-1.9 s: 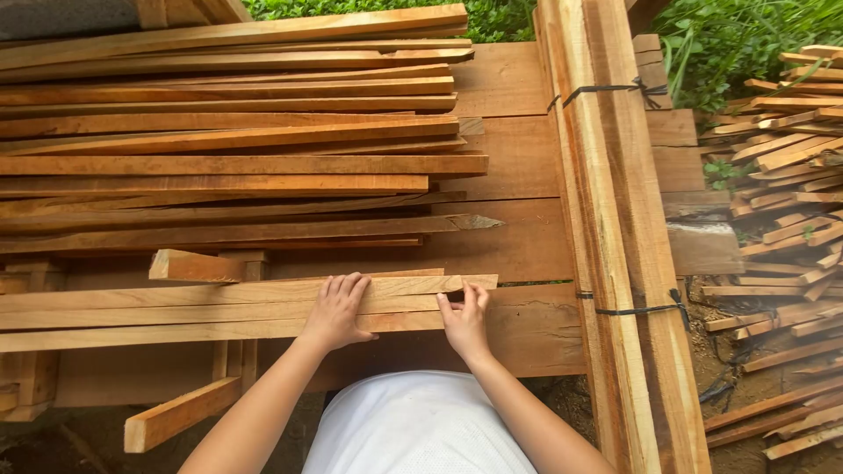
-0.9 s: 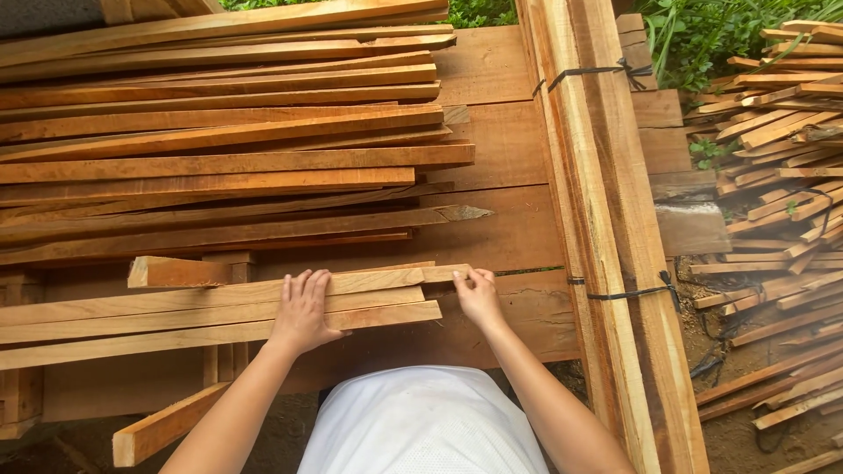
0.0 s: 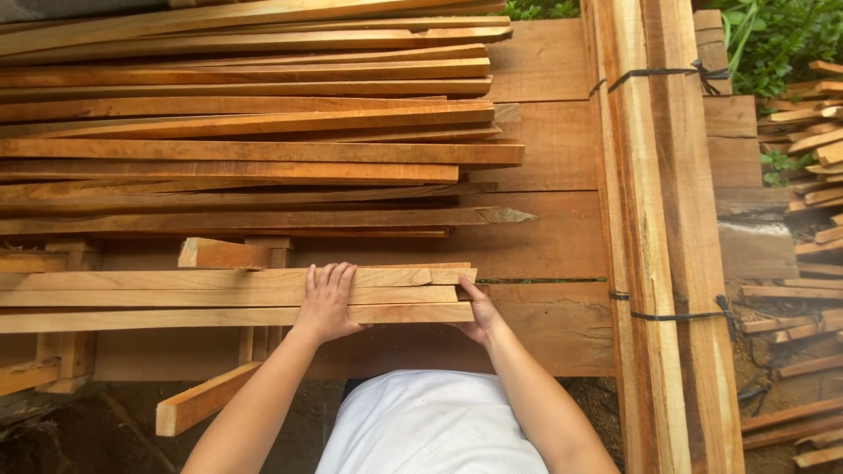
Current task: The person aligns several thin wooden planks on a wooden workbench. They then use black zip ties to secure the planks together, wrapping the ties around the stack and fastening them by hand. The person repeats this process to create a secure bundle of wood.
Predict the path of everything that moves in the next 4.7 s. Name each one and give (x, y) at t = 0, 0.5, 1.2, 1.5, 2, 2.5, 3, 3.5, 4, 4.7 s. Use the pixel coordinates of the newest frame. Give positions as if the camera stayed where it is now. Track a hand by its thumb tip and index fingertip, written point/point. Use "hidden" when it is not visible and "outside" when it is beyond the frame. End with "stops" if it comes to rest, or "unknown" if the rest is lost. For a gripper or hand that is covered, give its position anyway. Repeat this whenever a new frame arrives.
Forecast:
stack of thin pale wooden planks: (250, 296) (267, 295) (284, 299) (293, 304) (298, 299) (312, 295) (301, 296) stops
left hand: (363, 328)/(353, 266) (401, 331)/(398, 269) (440, 324)/(455, 302) (437, 331)/(447, 305) (449, 331)/(457, 282) (459, 329)/(474, 292) (460, 328)/(471, 288) stops
right hand: (463, 273)/(448, 278) (508, 281)/(499, 283) (526, 276)/(542, 270) (521, 282)/(550, 275) (538, 303)/(539, 294) (514, 302)/(524, 294) (540, 305)/(543, 306) (524, 308)/(522, 303) (566, 289)/(552, 281) (544, 283)/(531, 286)

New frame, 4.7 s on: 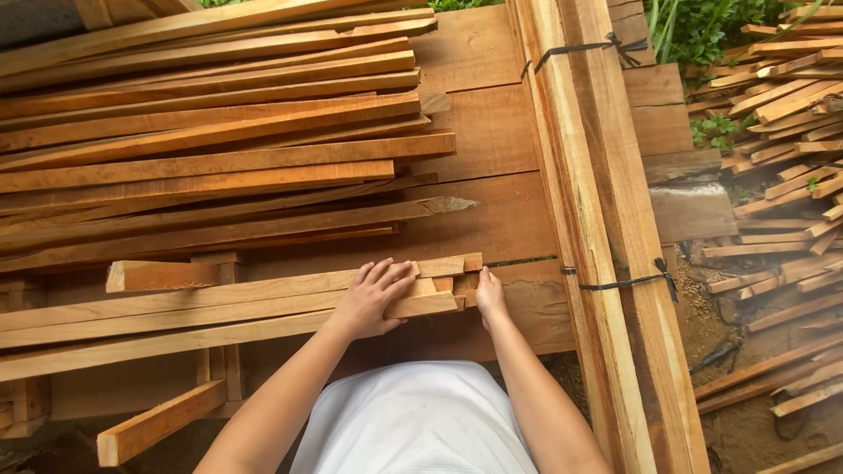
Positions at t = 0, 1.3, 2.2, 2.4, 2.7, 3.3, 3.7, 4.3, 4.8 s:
right hand: (486, 266)/(477, 271) (470, 298)/(493, 272) (476, 250)/(472, 250) (470, 253)/(468, 252) (475, 250)/(469, 249) (486, 255)/(479, 256) (482, 252)/(477, 256) (480, 250)/(475, 255) (497, 233)/(472, 242)

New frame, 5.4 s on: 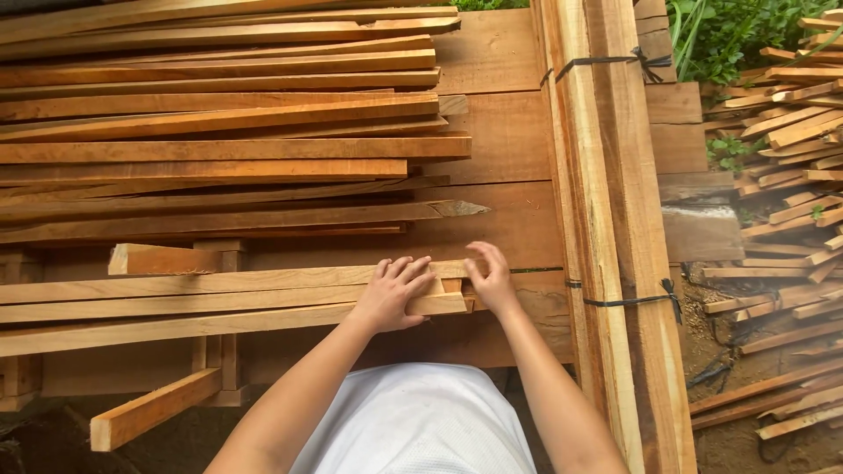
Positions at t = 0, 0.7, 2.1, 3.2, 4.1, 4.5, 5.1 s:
stack of thin pale wooden planks: (228, 302) (239, 300) (234, 311) (232, 310) (234, 309) (228, 304) (211, 305)
left hand: (418, 320)/(432, 276) (445, 319)/(459, 266) (388, 330)/(394, 306) (417, 329)/(424, 291) (419, 319)/(432, 283) (354, 322)/(334, 291) (308, 326)/(310, 303)
right hand: (468, 260)/(467, 246) (495, 274)/(491, 256) (466, 321)/(460, 287) (495, 310)/(505, 275) (449, 311)/(453, 286) (447, 311)/(452, 289) (449, 316)/(453, 295)

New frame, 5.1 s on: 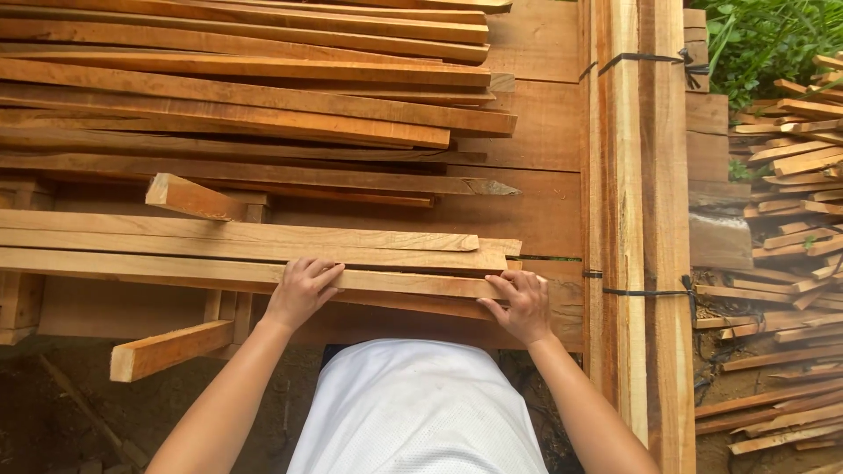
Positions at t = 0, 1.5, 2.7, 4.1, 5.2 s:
stack of thin pale wooden planks: (248, 255) (251, 252) (256, 257) (265, 253) (262, 252)
left hand: (337, 291)/(344, 268) (354, 290)/(343, 240) (344, 293)/(332, 232) (371, 295)/(360, 236) (369, 294)/(359, 234)
right hand: (480, 299)/(487, 279) (529, 269)/(531, 273) (478, 288)/(503, 272) (534, 239)/(523, 228) (435, 255)/(442, 233)

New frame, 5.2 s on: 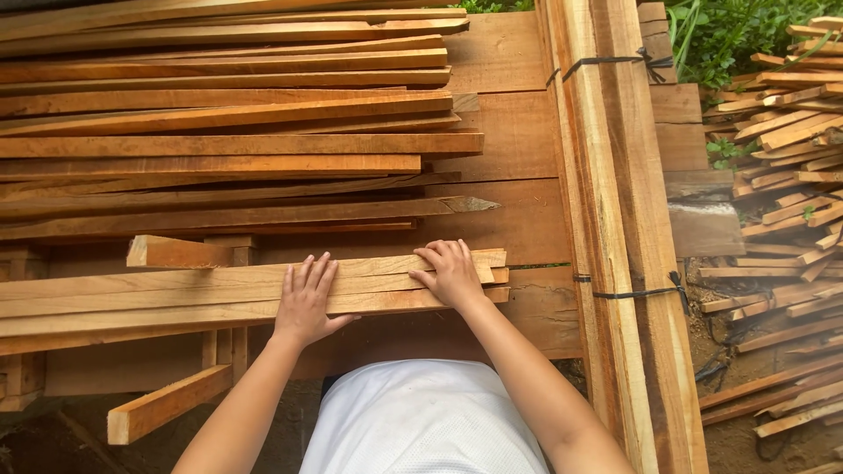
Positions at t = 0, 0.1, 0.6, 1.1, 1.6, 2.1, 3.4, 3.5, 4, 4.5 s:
stack of thin pale wooden planks: (237, 295) (236, 294) (235, 295) (239, 293) (245, 290) (251, 293) stops
left hand: (352, 321)/(335, 263) (354, 320)/(335, 263) (376, 278)/(370, 255) (400, 275)/(396, 257) (401, 273)/(399, 254) (402, 273)/(400, 254) (399, 310)/(408, 283) stops
right hand: (412, 274)/(416, 252) (411, 273)/(416, 254) (440, 271)/(444, 253) (497, 243)/(502, 231) (507, 249)/(503, 237) (506, 249)/(503, 237) (500, 284)/(493, 271) (502, 285)/(494, 272) (495, 280)/(497, 270) (496, 273)/(514, 267)

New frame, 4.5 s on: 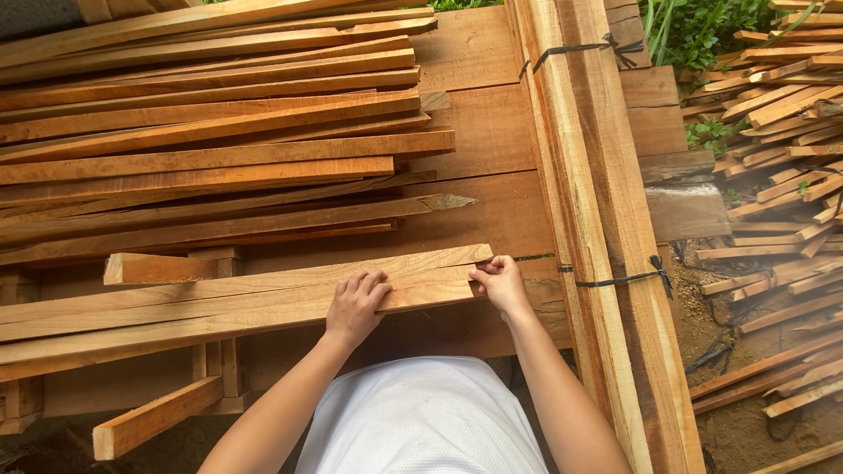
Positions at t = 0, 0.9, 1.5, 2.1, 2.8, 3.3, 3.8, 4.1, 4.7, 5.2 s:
stack of thin pale wooden planks: (227, 307) (227, 304) (214, 310) (217, 306) (149, 310) (120, 315) (110, 318) (93, 327) (50, 334) (42, 341)
left hand: (383, 311)/(388, 287) (415, 309)/(414, 287) (418, 311)/(418, 283) (390, 313)/(380, 284) (291, 314)/(290, 285) (193, 322)/(194, 292) (180, 344)/(179, 314) (147, 350)/(150, 333) (32, 368)/(71, 363) (19, 350)/(79, 365)
right hand: (473, 271)/(492, 264) (505, 259)/(492, 252) (482, 257)/(482, 239) (452, 272)/(462, 252) (271, 314)/(270, 296) (219, 331)/(219, 308) (234, 333)/(227, 313) (196, 327)/(198, 308) (39, 372)/(31, 346) (34, 378)/(27, 363)

